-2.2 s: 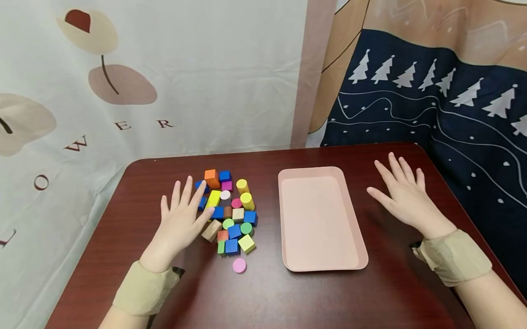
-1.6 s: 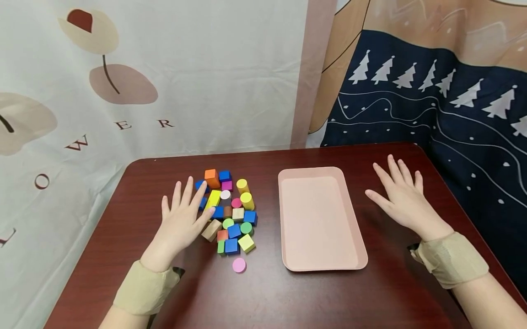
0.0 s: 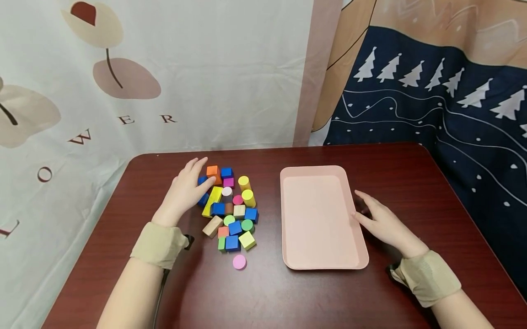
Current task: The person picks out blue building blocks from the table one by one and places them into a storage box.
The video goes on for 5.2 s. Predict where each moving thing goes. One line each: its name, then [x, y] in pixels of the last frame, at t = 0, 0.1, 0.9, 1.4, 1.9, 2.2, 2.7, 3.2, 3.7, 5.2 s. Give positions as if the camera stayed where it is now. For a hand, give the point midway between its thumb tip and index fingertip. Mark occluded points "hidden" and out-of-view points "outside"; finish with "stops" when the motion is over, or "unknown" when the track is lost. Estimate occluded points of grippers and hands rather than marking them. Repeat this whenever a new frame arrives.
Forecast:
blue cube block: [227, 173] [227, 173] [227, 173] [227, 173] [228, 172] [228, 172] [228, 171] [228, 168] [238, 162] [292, 165]
left hand: [203, 169] [203, 168] [219, 164] [223, 170] [222, 172] [222, 171] [222, 170] [222, 166] [233, 162] [288, 165]

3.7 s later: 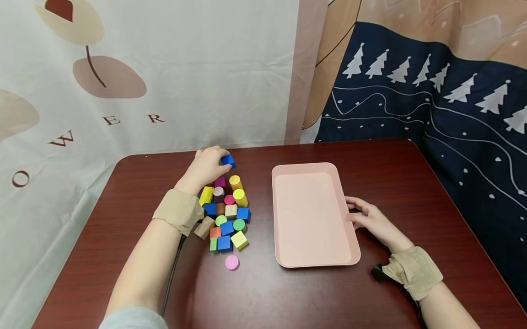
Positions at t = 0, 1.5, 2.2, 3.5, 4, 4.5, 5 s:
blue cube block: [228, 162] [282, 163] [297, 165] [318, 175] [320, 179] stops
left hand: [223, 161] [278, 164] [293, 165] [315, 176] stops

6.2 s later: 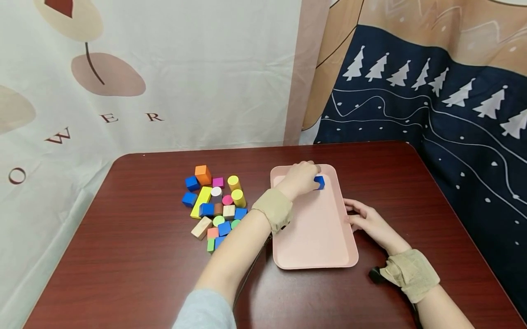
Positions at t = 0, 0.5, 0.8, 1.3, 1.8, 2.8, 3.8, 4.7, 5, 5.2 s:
left hand: [314, 177] [316, 172] [311, 171] [292, 168] [264, 167] [209, 166] [184, 173] [186, 179] stops

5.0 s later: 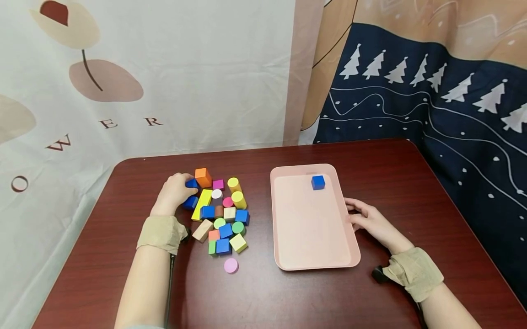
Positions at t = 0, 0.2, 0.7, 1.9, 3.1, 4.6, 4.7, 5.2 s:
blue cube block: [192, 185] [192, 185] [190, 184] [190, 172] [231, 166] [283, 168] [285, 169] [297, 172]
left hand: [186, 183] [186, 184] [184, 183] [186, 173] [228, 167] [281, 169] [284, 170] [295, 174]

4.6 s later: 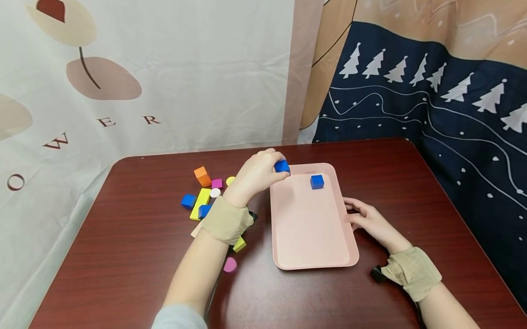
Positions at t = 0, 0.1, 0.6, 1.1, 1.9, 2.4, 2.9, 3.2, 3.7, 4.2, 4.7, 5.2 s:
blue cube block: [282, 167] [284, 168] [296, 171] [300, 173] [305, 177] [305, 180] [305, 183] stops
left hand: [280, 168] [283, 169] [294, 173] [298, 174] [302, 178] [300, 182] [299, 184] [300, 184] [299, 184] [299, 183] [297, 178] [298, 175]

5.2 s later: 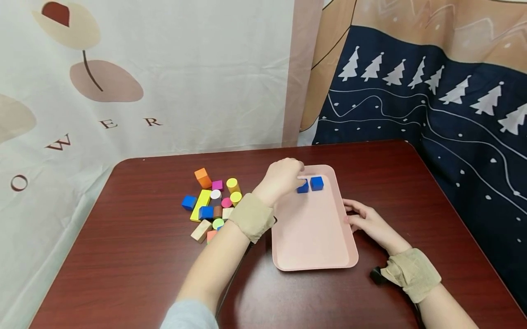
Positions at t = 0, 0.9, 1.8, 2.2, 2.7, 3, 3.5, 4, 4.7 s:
left hand: [298, 176] [281, 180] [248, 187] [223, 188] [200, 191] [190, 191] [179, 201] stops

